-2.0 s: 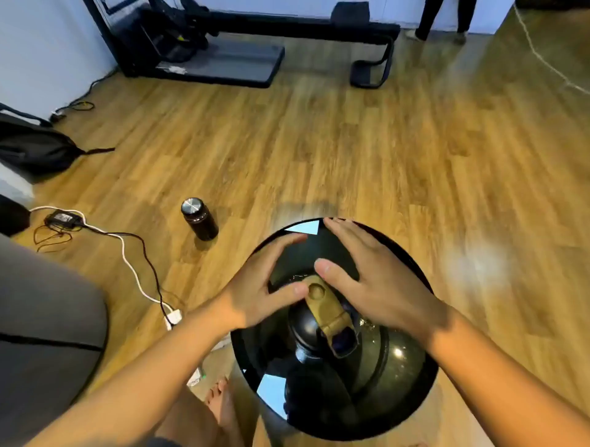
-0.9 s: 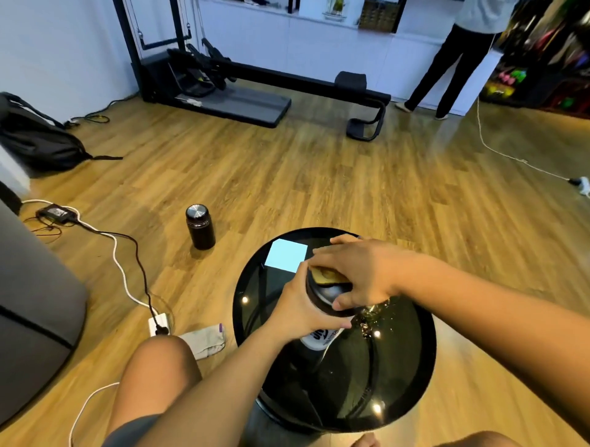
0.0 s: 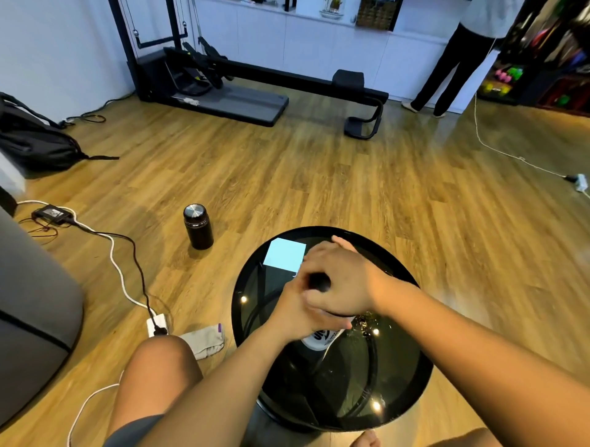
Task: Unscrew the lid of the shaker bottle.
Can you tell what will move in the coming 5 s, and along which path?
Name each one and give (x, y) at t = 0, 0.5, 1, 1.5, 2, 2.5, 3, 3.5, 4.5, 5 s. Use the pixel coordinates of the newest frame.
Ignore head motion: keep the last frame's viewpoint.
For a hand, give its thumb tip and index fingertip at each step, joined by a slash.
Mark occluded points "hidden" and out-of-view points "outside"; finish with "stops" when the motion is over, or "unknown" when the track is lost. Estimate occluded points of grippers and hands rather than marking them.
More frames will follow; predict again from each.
right hand: (302, 288)/(294, 283) (299, 270)/(299, 263) (295, 265)/(297, 254) (299, 265)/(304, 257) (312, 252)/(315, 243) (322, 252)/(332, 250) (317, 249)/(329, 244) (312, 266)/(316, 259) (303, 285)/(299, 283) (302, 288)/(297, 290)

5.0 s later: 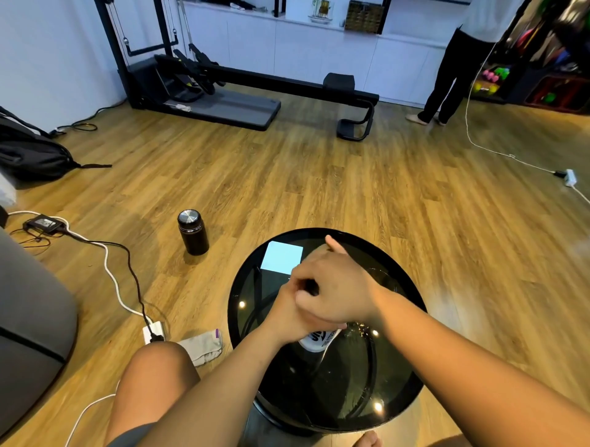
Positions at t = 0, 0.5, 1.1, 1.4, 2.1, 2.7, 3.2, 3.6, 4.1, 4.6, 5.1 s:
right hand: (296, 288)/(291, 291) (281, 275)/(289, 275) (308, 248)/(321, 246) (276, 284)/(290, 286) (298, 261)/(314, 256) (276, 281)/(298, 285) (268, 291)/(287, 299) (288, 279)/(302, 276) (277, 288)/(299, 288) (276, 294)/(294, 298) (284, 288)/(295, 274)

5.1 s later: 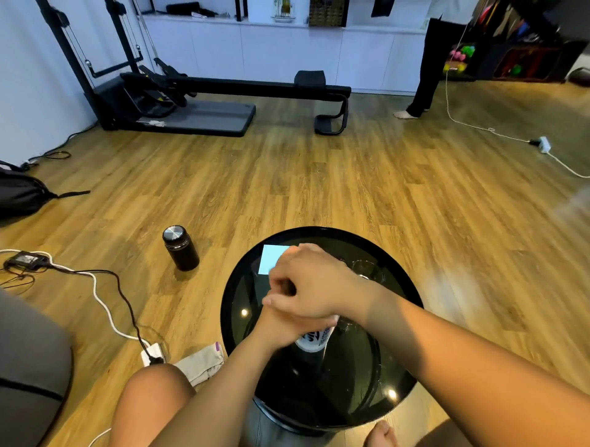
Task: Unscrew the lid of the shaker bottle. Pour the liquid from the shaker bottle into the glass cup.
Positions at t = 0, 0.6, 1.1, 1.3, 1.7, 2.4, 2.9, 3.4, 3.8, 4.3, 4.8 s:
translucent shaker bottle: (312, 322) (319, 315) (324, 317) (331, 307) (331, 289) (316, 275) (313, 272) (312, 270) stops
black shaker lid with yellow flip cap: (309, 282) (357, 278) (377, 349) (372, 353) stops
left hand: (335, 321)/(314, 279) (336, 322)/(309, 266) (340, 325)/(314, 269) (347, 310)/(331, 255) (355, 307)/(350, 248) (342, 302)/(344, 250) (340, 300)/(342, 245) (339, 299)/(342, 244) stops
right hand: (266, 294)/(277, 278) (348, 316)/(347, 251) (361, 370)/(370, 321) (358, 371)/(365, 329) (356, 363)/(366, 323) stops

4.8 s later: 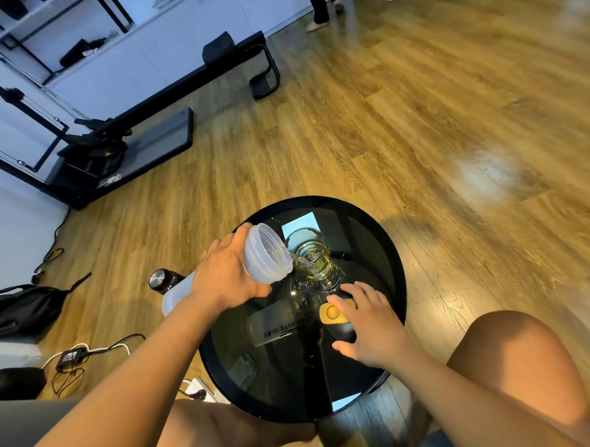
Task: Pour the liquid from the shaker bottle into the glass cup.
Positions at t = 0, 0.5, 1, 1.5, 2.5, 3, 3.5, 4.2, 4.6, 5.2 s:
translucent shaker bottle: (228, 276) (228, 275) (227, 274) (227, 272) (225, 271) (224, 269) (224, 269) (223, 269) stops
left hand: (270, 290)/(255, 229) (269, 289)/(254, 228) (269, 289)/(254, 228) (269, 287)/(255, 226) (268, 285)/(254, 223) (267, 285)/(253, 224) (267, 285)/(253, 223) (267, 285)/(253, 221) (267, 285)/(253, 222) (265, 282)/(251, 217)

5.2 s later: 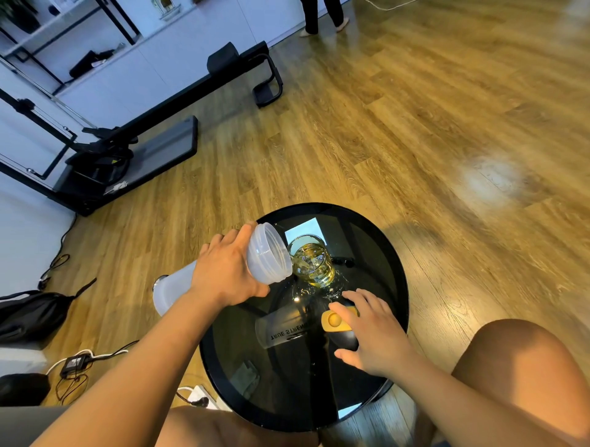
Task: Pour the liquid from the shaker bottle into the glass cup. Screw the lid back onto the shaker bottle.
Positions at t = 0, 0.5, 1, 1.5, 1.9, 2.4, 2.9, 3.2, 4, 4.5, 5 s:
translucent shaker bottle: (223, 273) (221, 269) (217, 261) (212, 228) (219, 213) (219, 228) (233, 256) (236, 277) (229, 343) (219, 346) (224, 343)
black shaker lid with yellow flip cap: (344, 326) (344, 327) (344, 326) (345, 327) (344, 327) (344, 327) (345, 328) (344, 327) (342, 326) (334, 324) (198, 285)
left hand: (267, 289)/(253, 224) (265, 287)/(254, 221) (264, 281)/(259, 215) (253, 260)/(267, 209) (259, 247)/(278, 207) (260, 256)/(261, 198) (272, 271)/(260, 219) (273, 282)/(223, 236) (266, 348)/(199, 312) (255, 353)/(182, 304) (253, 343)/(200, 303)
right hand: (334, 351)/(332, 303) (334, 350)/(332, 303) (334, 350)/(332, 302) (334, 348)/(332, 300) (334, 349)/(331, 301) (333, 349)/(332, 302) (334, 352)/(331, 304) (334, 352)/(328, 301) (339, 358)/(330, 303) (328, 359)/(326, 300) (194, 336)/(186, 265)

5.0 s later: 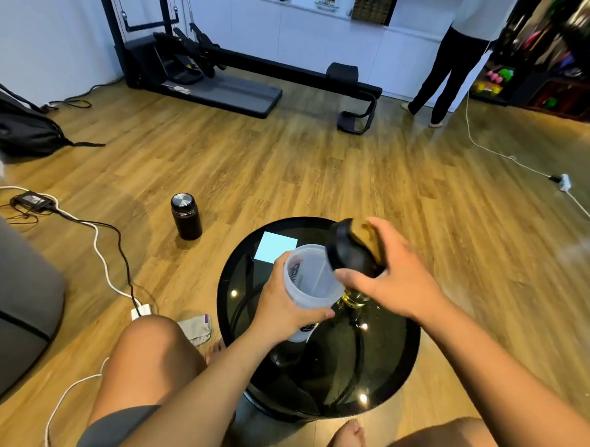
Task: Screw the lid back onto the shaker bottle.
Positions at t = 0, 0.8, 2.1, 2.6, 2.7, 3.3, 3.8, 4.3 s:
translucent shaker bottle: (307, 298) (301, 308) (307, 311) stops
black shaker lid with yellow flip cap: (355, 249) (310, 273) (314, 275) stops
left hand: (334, 315)/(305, 255) (329, 315)/(300, 255) (334, 316)/(299, 267) (333, 314)/(302, 263) (332, 315)/(300, 261) (334, 317)/(296, 260) (334, 318)/(303, 267) (334, 318)/(302, 262)
right hand: (329, 280)/(346, 227) (307, 304)/(296, 247) (276, 268)/(315, 249) (272, 251)/(310, 247) (287, 236)/(322, 235) (287, 288)/(295, 245) (283, 259)/(318, 242) (291, 250)/(311, 239)

